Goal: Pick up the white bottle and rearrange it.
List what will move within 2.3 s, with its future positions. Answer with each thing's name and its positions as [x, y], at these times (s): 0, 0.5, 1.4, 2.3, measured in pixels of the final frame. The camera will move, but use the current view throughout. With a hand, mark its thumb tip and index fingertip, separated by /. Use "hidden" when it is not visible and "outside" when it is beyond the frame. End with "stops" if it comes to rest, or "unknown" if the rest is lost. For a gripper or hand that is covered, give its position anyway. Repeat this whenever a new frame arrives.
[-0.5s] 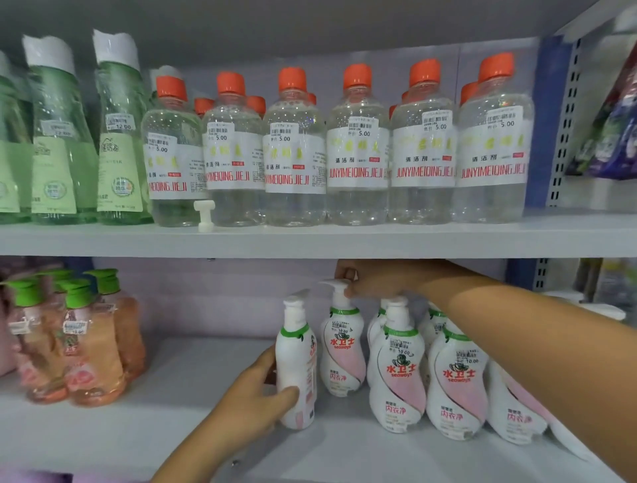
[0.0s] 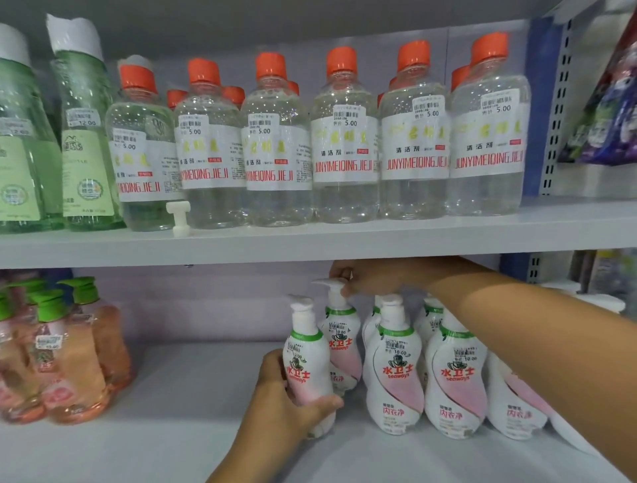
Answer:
white pump bottle with green collar and pink label: [309, 374] [339, 374] [333, 372] [339, 374]
left hand: [337, 405]/[303, 360] [348, 405]/[322, 347] [337, 396]/[323, 358] [356, 395]/[332, 375]
right hand: [339, 303]/[334, 287] [310, 299]/[311, 285] [460, 362]/[464, 344] [568, 394]/[585, 368]

